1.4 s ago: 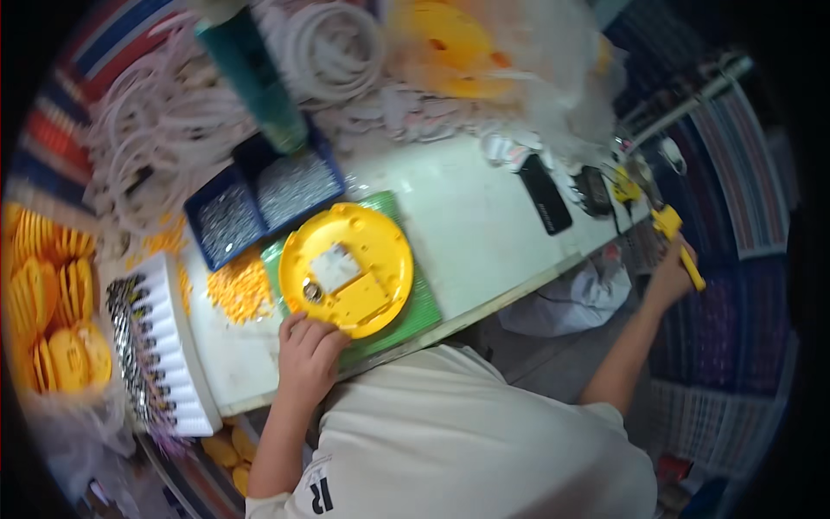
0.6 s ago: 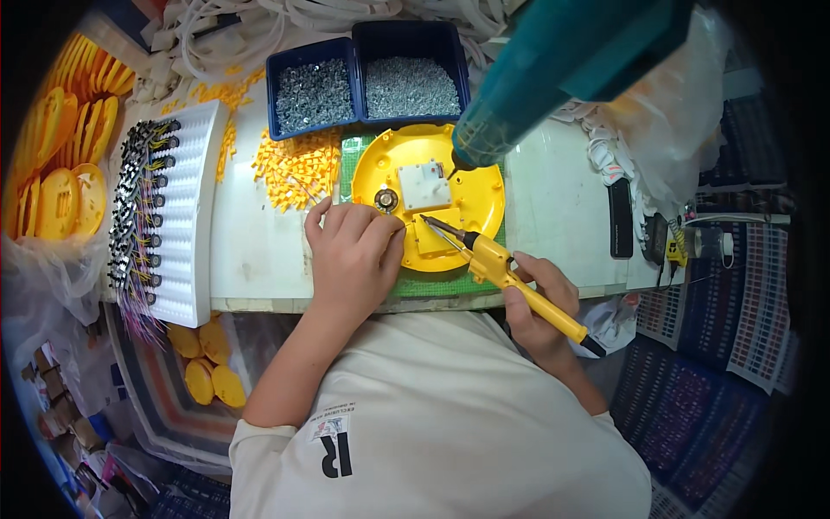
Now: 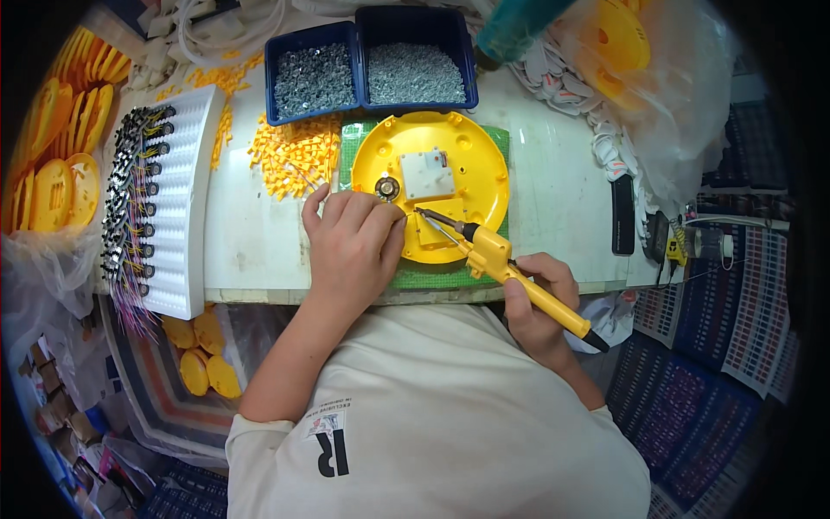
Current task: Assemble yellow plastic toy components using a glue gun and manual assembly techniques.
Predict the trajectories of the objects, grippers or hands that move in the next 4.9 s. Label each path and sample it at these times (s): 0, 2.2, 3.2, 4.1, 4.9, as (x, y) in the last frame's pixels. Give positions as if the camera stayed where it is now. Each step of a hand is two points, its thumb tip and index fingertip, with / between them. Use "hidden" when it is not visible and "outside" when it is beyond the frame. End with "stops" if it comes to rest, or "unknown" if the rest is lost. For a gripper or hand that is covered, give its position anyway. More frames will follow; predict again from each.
yellow soldering gun: (510, 270) (516, 269) (519, 269) (530, 267) (551, 272)
right hand: (503, 282)/(519, 260) (511, 280)/(521, 262) (515, 280)/(524, 263) (529, 281)/(540, 265) (556, 288)/(566, 258)

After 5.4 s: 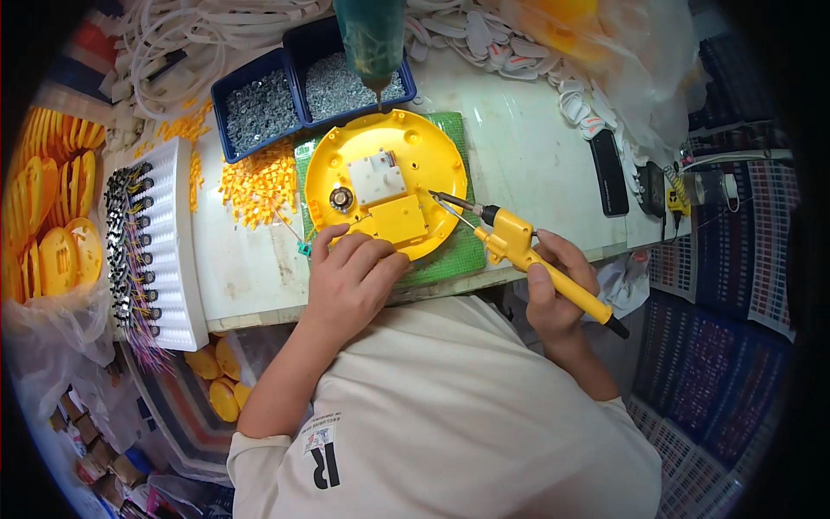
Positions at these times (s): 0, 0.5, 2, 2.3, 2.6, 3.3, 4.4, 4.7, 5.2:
yellow soldering gun: (528, 256) (526, 261) (519, 270) (516, 270) (515, 272) (538, 251) (487, 154) (483, 149) (493, 156)
small green switch board with wires: (305, 248) (305, 241) (312, 247) (312, 247) (313, 247) (313, 247) (313, 242) (313, 242) (308, 226)
left hand: (398, 265)/(399, 261) (403, 235)/(404, 229) (411, 226)/(407, 224) (412, 227)/(408, 225) (412, 227)/(408, 225) (412, 225)/(407, 225) (291, 234)/(309, 198) (293, 232)/(304, 201) (218, 227)/(211, 225)
right hand: (531, 267)/(539, 230) (531, 270)/(539, 256) (520, 281)/(528, 255) (519, 281)/(527, 252) (515, 281)/(525, 252) (541, 265)/(557, 225) (458, 192)/(470, 149) (458, 188)/(468, 145) (469, 198)/(476, 158)

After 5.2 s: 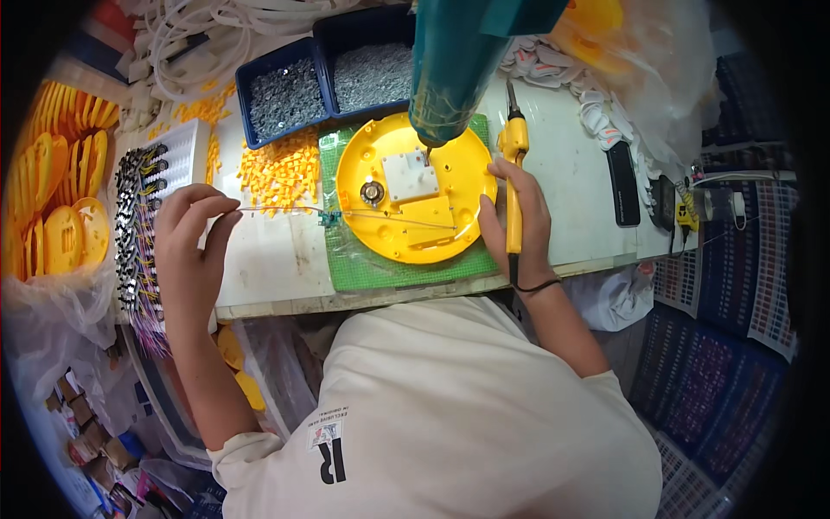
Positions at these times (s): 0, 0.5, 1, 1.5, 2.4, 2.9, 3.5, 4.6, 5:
yellow soldering gun: (515, 161) (534, 187) (510, 198) (563, 193) (527, 220) (532, 217) (535, 219) (525, 233) (529, 233)
round yellow toy base with white gearbox: (416, 187) (413, 218) (413, 218) (413, 218) (415, 220) (416, 220) (415, 232) stops
small green switch board with wires: (329, 218) (325, 256) hidden hidden hidden hidden hidden hidden hidden
left hand: (236, 214)/(229, 211) (277, 185)/(265, 141) (453, 254)/(449, 195) (393, 208)/(389, 203) (404, 202)/(394, 201) (406, 202)/(396, 203) (402, 217)/(393, 212) (392, 210)/(387, 206) (398, 211)/(390, 209)
right hand: (488, 201)/(499, 162) (502, 226)/(514, 194) (477, 239)/(498, 205) (568, 215)/(557, 180) (548, 227)/(525, 205) (552, 222)/(529, 202) (556, 225)/(533, 203) (542, 235)/(522, 208) (547, 238)/(529, 205)

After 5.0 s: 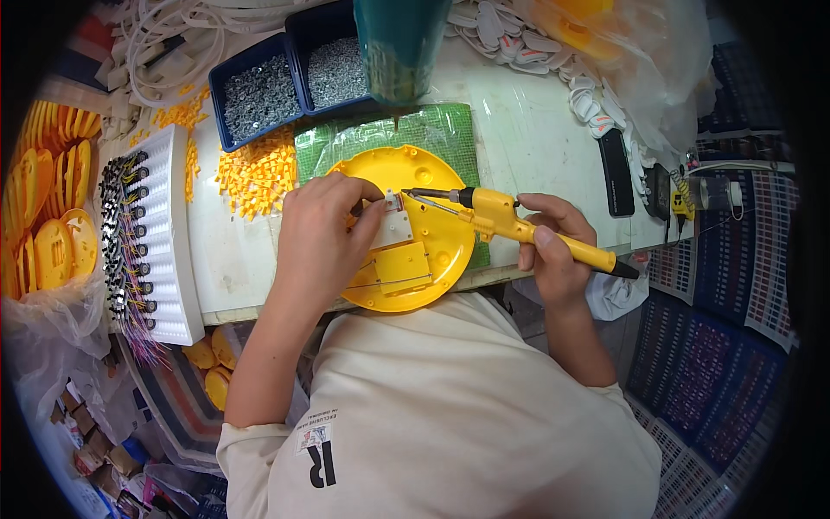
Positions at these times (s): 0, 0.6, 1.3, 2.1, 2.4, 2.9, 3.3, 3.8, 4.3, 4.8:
yellow soldering gun: (517, 227) (509, 233) (573, 194) (522, 228) (515, 232) (501, 241) stops
right hand: (537, 232)/(518, 197) (529, 239)/(509, 204) (633, 200)/(578, 156) (531, 225)/(536, 200) (523, 231)/(531, 204) (498, 250)/(507, 212) stops

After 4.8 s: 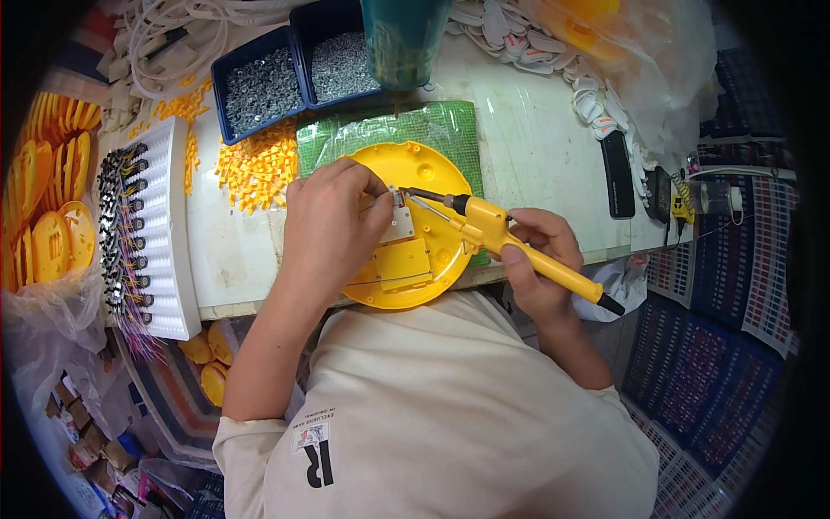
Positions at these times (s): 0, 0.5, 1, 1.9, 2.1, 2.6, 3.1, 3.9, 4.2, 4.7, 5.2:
yellow soldering gun: (506, 240) (517, 239) (588, 209) (701, 243) stops
round yellow toy base with white gearbox: (398, 226) (398, 226) (400, 222) (390, 221) (382, 224) stops
small green switch board with wires: hidden hidden hidden hidden hidden (307, 287) (313, 273) (324, 247) (327, 248) (325, 243) (331, 252)
left hand: (383, 199)/(374, 202) (382, 201)/(373, 204) (374, 199)/(364, 200) (359, 194)/(349, 197) (352, 199)/(341, 201) (278, 242)/(270, 214) (305, 275)/(311, 256) (307, 250)/(306, 237) (314, 250)/(314, 237) (320, 259)/(307, 237) (320, 252)/(314, 239)
right hand: (497, 249)/(509, 212) (514, 245)/(526, 207) (547, 217)/(561, 187) (689, 237)/(688, 236) (656, 227)/(653, 224) (440, 205)/(435, 195) (328, 285)/(307, 273) (337, 255)/(323, 234) (340, 257)/(325, 237) (342, 254)/(323, 219) (344, 265)/(331, 241)

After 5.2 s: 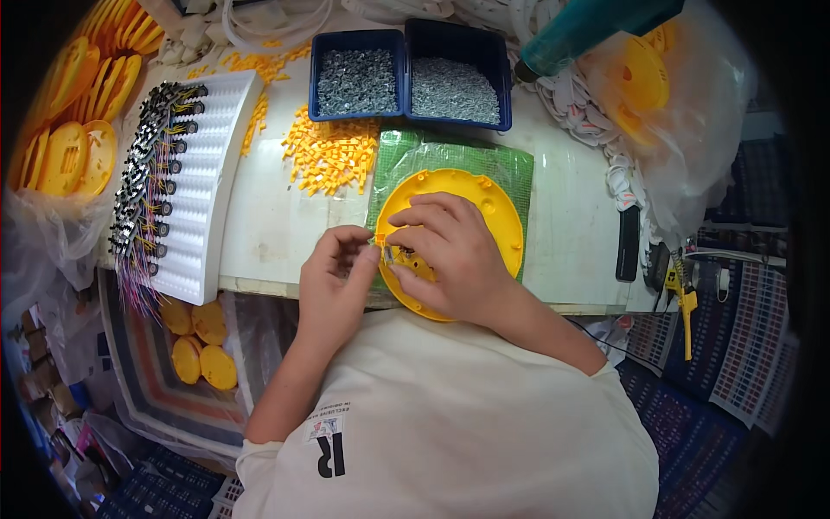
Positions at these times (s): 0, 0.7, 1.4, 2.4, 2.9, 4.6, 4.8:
small white plastic piece: hidden hidden hidden hidden (531, 98) (431, 167) (437, 166)
left hand: (374, 251)/(370, 237) (379, 245)/(375, 232) (371, 235)/(370, 216) (367, 247)/(389, 223) (391, 261)/(392, 216) stops
right hand: (400, 269)/(397, 243) (403, 257)/(394, 221) (397, 258)/(392, 228) (530, 112)/(532, 105) (531, 114)/(537, 120) (457, 177)/(447, 163) (464, 173)/(461, 156)

